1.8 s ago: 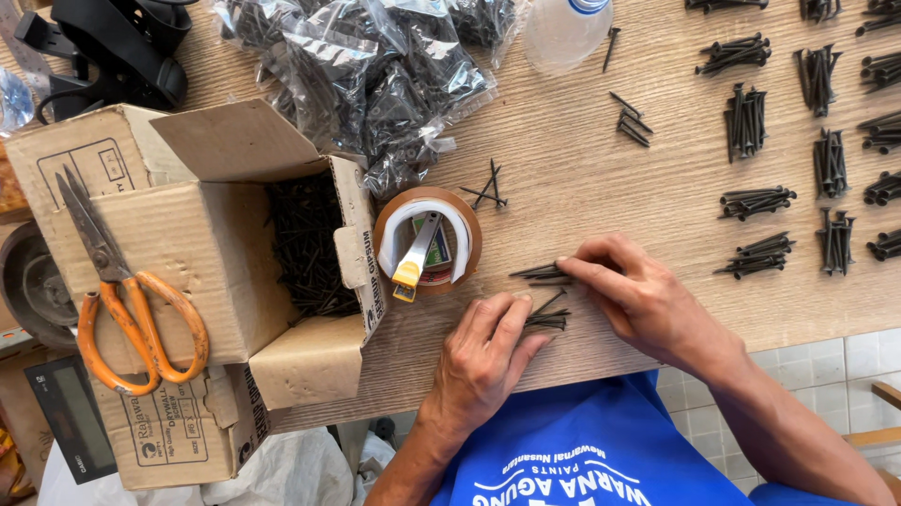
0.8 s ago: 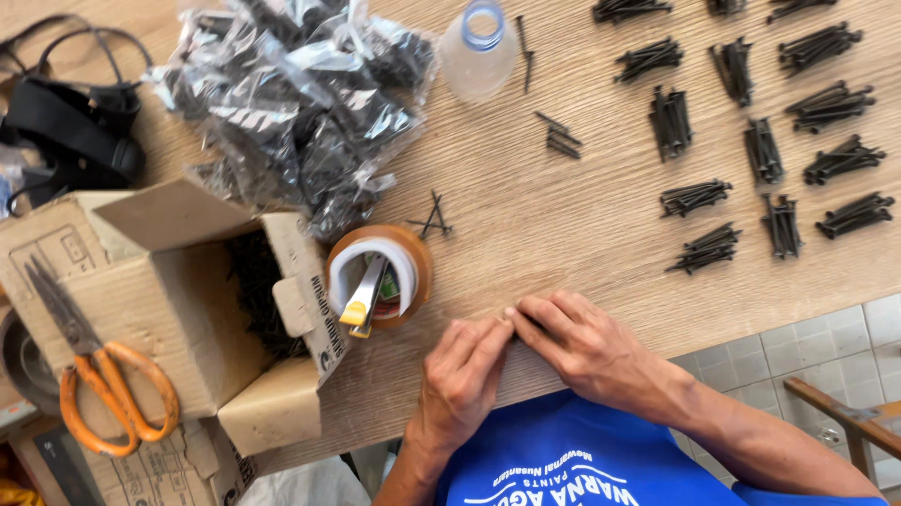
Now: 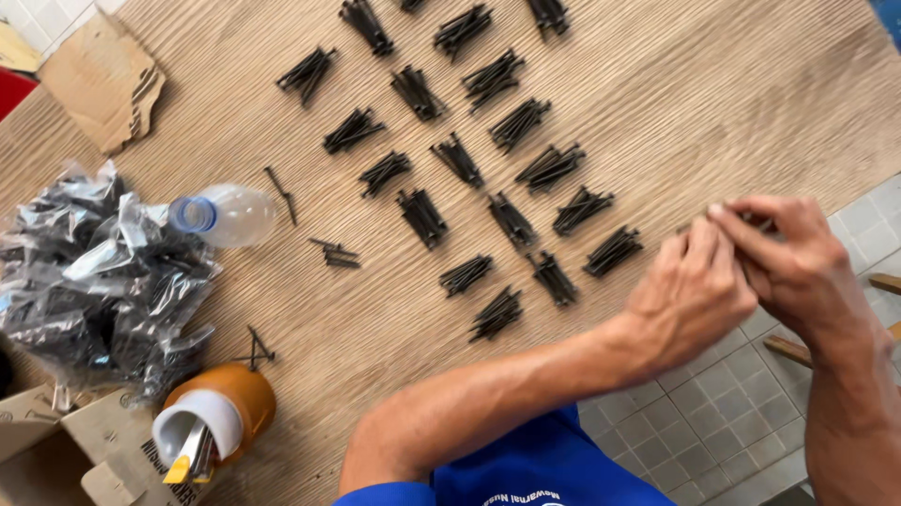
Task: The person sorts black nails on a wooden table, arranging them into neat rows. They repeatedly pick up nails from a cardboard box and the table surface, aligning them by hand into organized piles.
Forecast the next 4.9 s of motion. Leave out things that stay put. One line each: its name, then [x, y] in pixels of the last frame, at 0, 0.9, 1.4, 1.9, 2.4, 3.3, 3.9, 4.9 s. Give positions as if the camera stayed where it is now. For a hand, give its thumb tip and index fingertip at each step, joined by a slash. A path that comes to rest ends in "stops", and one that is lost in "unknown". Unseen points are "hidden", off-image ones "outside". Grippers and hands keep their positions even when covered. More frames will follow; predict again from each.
bundle of black nails: [746, 221] [594, 91] [591, 83] hidden hidden hidden hidden hidden
left hand: [726, 261]/[726, 224] [555, 99]/[555, 89] [453, 137]/[482, 96] [332, 403]/[323, 391] [316, 432]/[306, 420] [326, 428]/[327, 418] [323, 426]/[332, 428] [341, 426]/[308, 420]
right hand: [728, 241]/[712, 212] [566, 100]/[604, 78] [587, 117]/[628, 68] [349, 387]/[351, 375] [270, 343]/[247, 318] outside [142, 459]/[171, 456] [355, 407]/[337, 400]

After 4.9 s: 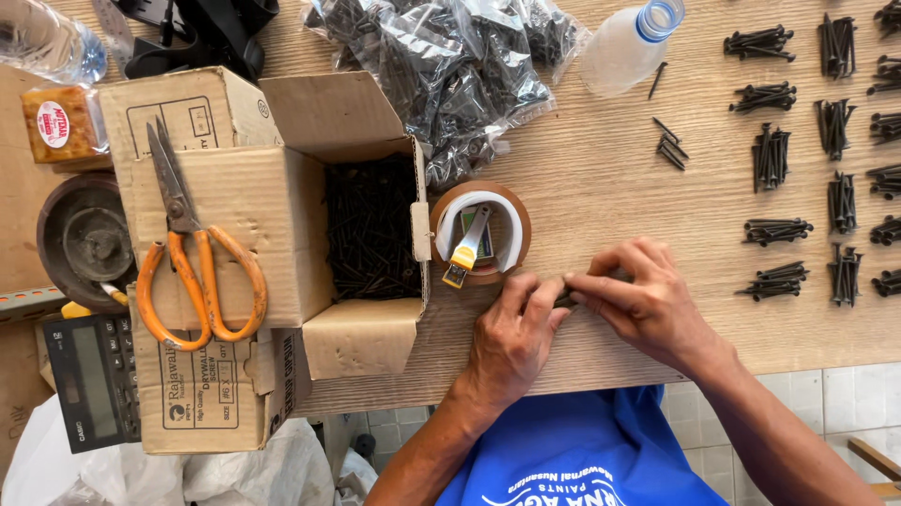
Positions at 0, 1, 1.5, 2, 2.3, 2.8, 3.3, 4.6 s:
bundle of black nails: hidden hidden hidden hidden hidden [322, 245] [407, 195] [606, 189]
left hand: [561, 304]/[558, 280] [557, 351]/[542, 326] [356, 284]/[347, 267] [346, 287]/[339, 270] [349, 286]/[342, 267] [356, 263]/[341, 235] [382, 228]/[382, 186] [564, 235]/[575, 210]
right hand: [581, 295]/[569, 279] [375, 224]/[383, 235] [369, 238]/[384, 241] [372, 236]/[388, 246] [368, 224]/[384, 232] [381, 248]/[370, 233] [415, 215]/[406, 204] [595, 227]/[594, 206]

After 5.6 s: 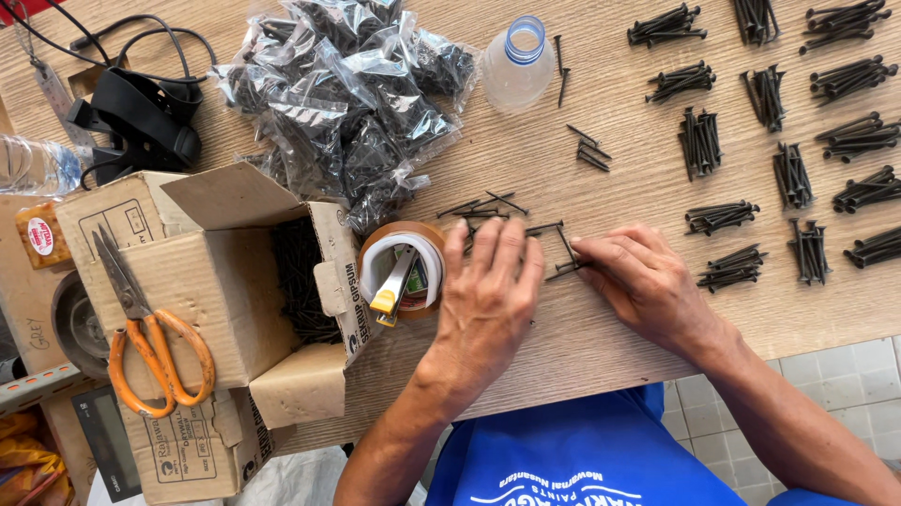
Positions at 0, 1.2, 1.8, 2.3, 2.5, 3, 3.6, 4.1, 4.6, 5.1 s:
left hand: [521, 265]/[533, 247] [586, 264]/[584, 267] [590, 276]/[582, 280] [582, 286]/[579, 284] [586, 302]/[583, 298] [573, 307]/[573, 316] [567, 297]/[577, 295] [564, 296]/[575, 294] [571, 300]/[583, 299] [517, 320]/[511, 303]
right hand: [581, 267]/[571, 249] [596, 302]/[596, 296] [609, 300]/[604, 301] [599, 305]/[600, 303] [598, 298]/[603, 282] [531, 233]/[533, 225] [568, 227]/[572, 234] [606, 272]/[598, 255] [622, 278]/[609, 255] [593, 315]/[595, 271]

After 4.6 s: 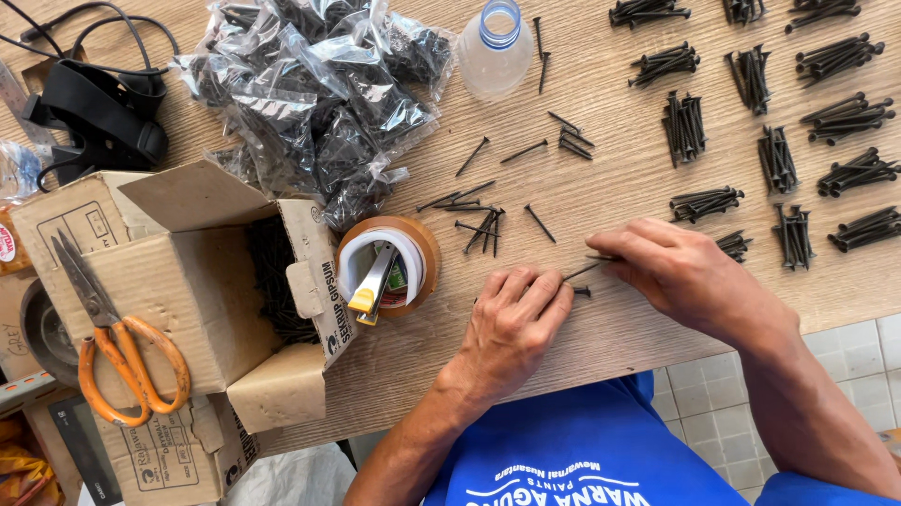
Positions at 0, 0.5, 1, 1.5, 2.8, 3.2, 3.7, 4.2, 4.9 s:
bundle of black nails: hidden [507, 305] [523, 321] [517, 319] outside outside outside outside outside
bundle of black nails: [483, 229] [483, 229] [483, 229] [483, 229] hidden hidden hidden hidden [502, 224]
left hand: [555, 291]/[567, 289] [499, 313]/[494, 296] [493, 329]/[509, 312] [501, 327]/[507, 303] [898, 304]/outside outside outside [868, 175]/outside [498, 244]/[465, 215]
right hand: [606, 267]/[593, 243] [578, 305]/[579, 260] [534, 290]/[527, 274] [524, 326]/[514, 302] outside [888, 141]/outside [890, 128]/outside [894, 126]/outside [541, 236]/[547, 210]

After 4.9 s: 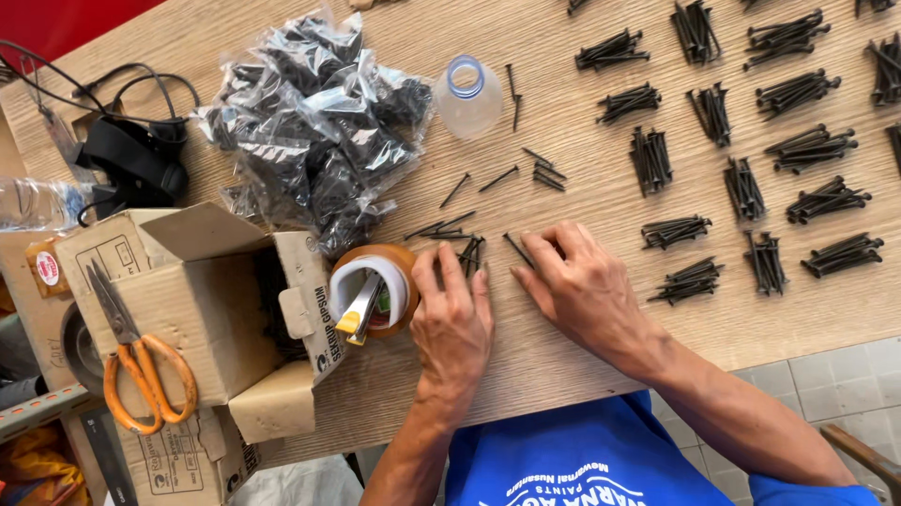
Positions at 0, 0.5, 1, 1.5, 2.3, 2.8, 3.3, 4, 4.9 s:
bundle of black nails: [470, 254] [498, 294] [499, 303] [499, 301] [502, 303] [506, 300] [507, 311] [500, 328] [498, 328]
left hand: [479, 269]/[447, 243] [502, 304]/[493, 297] [491, 317]/[485, 285] [489, 317]/[488, 295] [489, 317]/[485, 288] [507, 312]/[500, 276] [502, 316]/[508, 305] [498, 331]/[502, 328] [497, 330]/[501, 327]
right hand: [518, 262]/[523, 238] [556, 285]/[547, 278] [547, 324]/[532, 325] [536, 326]/[519, 322] [539, 329]/[530, 327] [571, 299]/[565, 299] [520, 264]/[513, 263] [456, 253]/[458, 255] [452, 251]/[457, 250]

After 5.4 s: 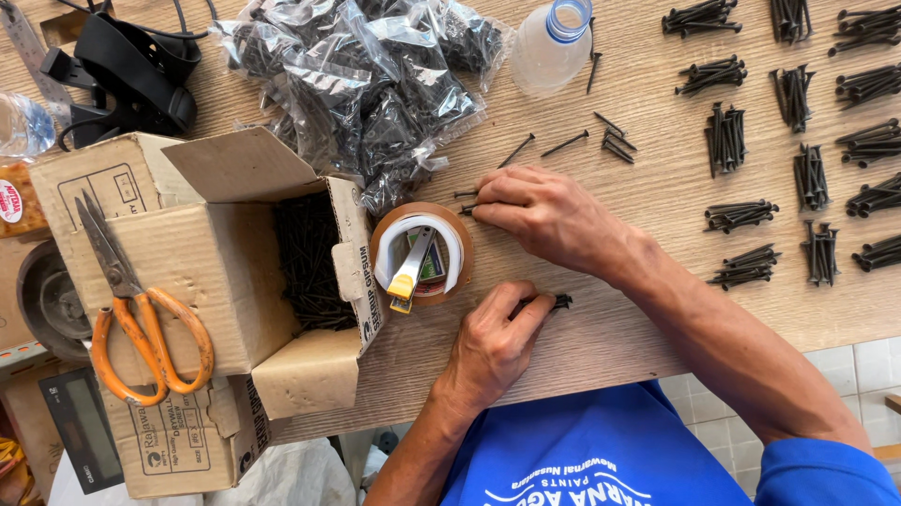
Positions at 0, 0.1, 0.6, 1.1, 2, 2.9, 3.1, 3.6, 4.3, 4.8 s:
bundle of black nails: [555, 302] [555, 302] [539, 298] [583, 310] outside outside outside outside outside hidden
single black nail: [517, 150] [517, 150] [517, 150] [517, 150] [517, 150] [517, 150] [517, 150] [517, 150] [507, 179] hidden
single black nail: [565, 143] [565, 143] [565, 143] [565, 143] [565, 143] [565, 143] [565, 143] [565, 143] [559, 232] [555, 295]
left hand: [546, 305]/[550, 305] [546, 305]/[550, 305] [546, 304]/[542, 268] [566, 327]/[574, 316] [891, 344]/outside [864, 338]/outside [850, 354]/[871, 323] [526, 337]/[512, 311] [561, 299]/[549, 268] [527, 305]/[540, 285]
right hand: [484, 208]/[478, 218] [492, 215]/[486, 224] [556, 304]/[540, 294] [596, 320]/[575, 297] outside outside outside [554, 224]/[550, 201] [517, 187]/[515, 181] [555, 302]/[556, 284]

